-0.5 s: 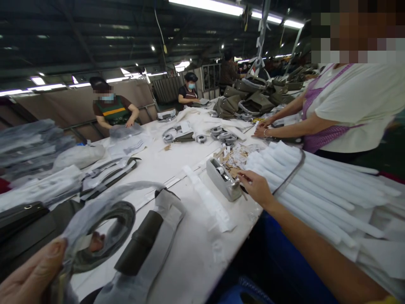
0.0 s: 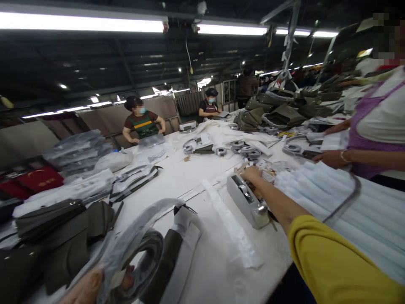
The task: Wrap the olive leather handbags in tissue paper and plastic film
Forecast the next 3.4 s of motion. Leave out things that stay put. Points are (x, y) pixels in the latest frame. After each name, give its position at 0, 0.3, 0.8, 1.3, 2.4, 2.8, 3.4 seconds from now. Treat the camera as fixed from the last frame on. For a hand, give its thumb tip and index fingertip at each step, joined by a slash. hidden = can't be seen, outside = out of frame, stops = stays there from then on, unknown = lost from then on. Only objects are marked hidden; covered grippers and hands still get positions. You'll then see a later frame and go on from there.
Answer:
coiled wrapped strap: hidden hidden (130, 267) (118, 295) outside hidden hidden
brown cardboard strip: hidden (249, 174) (181, 253) (125, 268) (99, 279) outside (129, 281)
right hand: (240, 170)/(245, 168) (247, 162)/(250, 163) (198, 261)/(196, 262) (136, 286)/(128, 281) (124, 290)/(120, 275) (130, 301)/(120, 293) (140, 274)/(143, 277)

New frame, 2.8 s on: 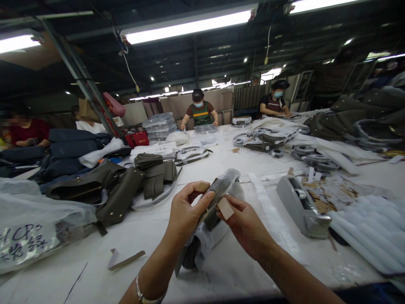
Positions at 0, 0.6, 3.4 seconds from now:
wrapped olive handbag: (209, 224) (214, 223) (218, 212)
brown cardboard strip: (225, 208) (216, 195) (216, 195)
left hand: (213, 193)/(209, 187) (213, 198)/(217, 191) (216, 198)/(212, 190)
right hand: (223, 199)/(214, 196) (221, 195)/(218, 201) (267, 215)/(262, 217)

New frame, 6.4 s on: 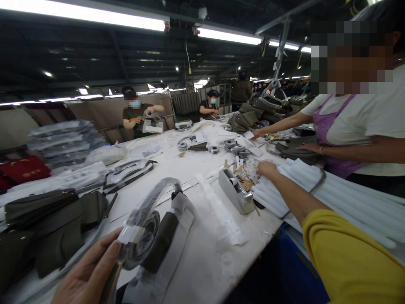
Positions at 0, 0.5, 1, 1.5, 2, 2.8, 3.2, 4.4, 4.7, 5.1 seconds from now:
wrapped olive handbag: hidden hidden (148, 290) (148, 290) (148, 290) (148, 290) (148, 290) (138, 279) (135, 284) (124, 282)
hang tags on string: hidden (249, 164) (227, 173) (196, 214) (207, 221) (214, 245) (196, 225) outside outside outside
right hand: (256, 170)/(258, 167) (253, 154)/(254, 155) (226, 154)/(231, 157) (203, 178)/(205, 176) (212, 207)/(209, 196) (214, 237)/(205, 203) (199, 231)/(200, 196) (153, 260)/(150, 280) (153, 262)/(149, 281) outside/(149, 291)

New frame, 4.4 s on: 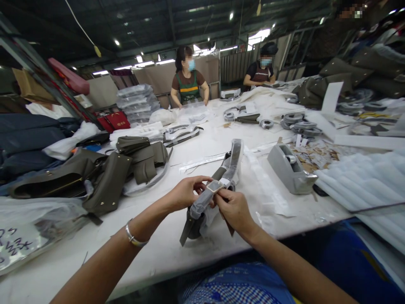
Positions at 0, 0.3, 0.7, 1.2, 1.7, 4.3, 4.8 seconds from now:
wrapped olive handbag: (209, 198) (208, 200) (194, 121) stops
hang tags on string: (228, 223) (231, 225) (217, 234) (215, 204) (207, 200) hidden hidden
olive leather handbag: (133, 144) (133, 144) (133, 144) (133, 144) (133, 144) (135, 139) (145, 110)
left hand: (212, 202)/(216, 184) (210, 195)/(212, 180) (187, 186)/(191, 176) (198, 197)/(200, 177) (204, 201)/(214, 185) (144, 141)/(140, 141) (120, 98)/(115, 103)
right hand: (215, 194)/(212, 204) (215, 194)/(212, 204) (214, 220)/(213, 209) (213, 205)/(208, 206) (205, 203)/(199, 198) unknown

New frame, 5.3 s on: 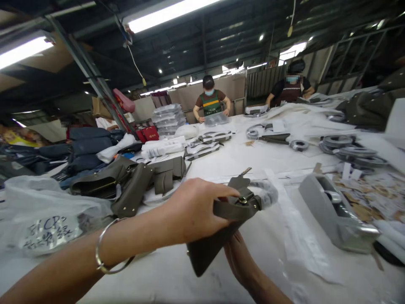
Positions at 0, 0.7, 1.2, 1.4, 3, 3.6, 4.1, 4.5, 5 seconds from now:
olive leather handbag: (218, 224) (221, 227) (217, 230) (219, 236) (218, 245) stops
white tissue paper sheet: hidden hidden hidden hidden (171, 207) (166, 205) (209, 226) stops
left hand: (235, 212)/(240, 203) (190, 238)/(188, 213) (206, 263)/(212, 230) (201, 253)/(212, 238) (219, 257)/(223, 246) (217, 274)/(218, 246) (220, 273)/(220, 250) stops
right hand: (223, 220)/(219, 201) (267, 257)/(267, 237) (236, 253)/(220, 230) (247, 252)/(223, 239) (176, 206)/(174, 200) (173, 191)/(170, 192) (238, 248)/(236, 241) (212, 246)/(204, 220) (212, 227)/(205, 216)

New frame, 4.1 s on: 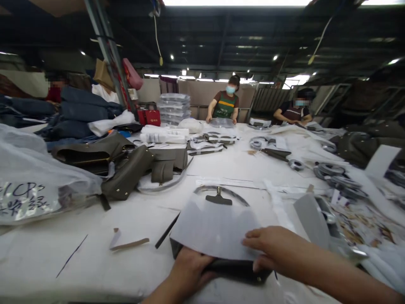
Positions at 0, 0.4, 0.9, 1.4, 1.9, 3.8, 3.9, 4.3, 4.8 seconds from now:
white tissue paper sheet: (215, 226) (214, 224) (214, 227) (213, 232) (214, 237) hidden (221, 224) (221, 233) (220, 234)
left hand: (217, 276)/(221, 252) (220, 277)/(220, 253) (218, 277)/(219, 254) (213, 270)/(215, 245) (213, 269)/(215, 244) unknown
right hand: (247, 254)/(243, 246) (215, 247)/(207, 219) (219, 228)/(208, 215) (222, 267)/(208, 235) (218, 273)/(208, 234) unknown

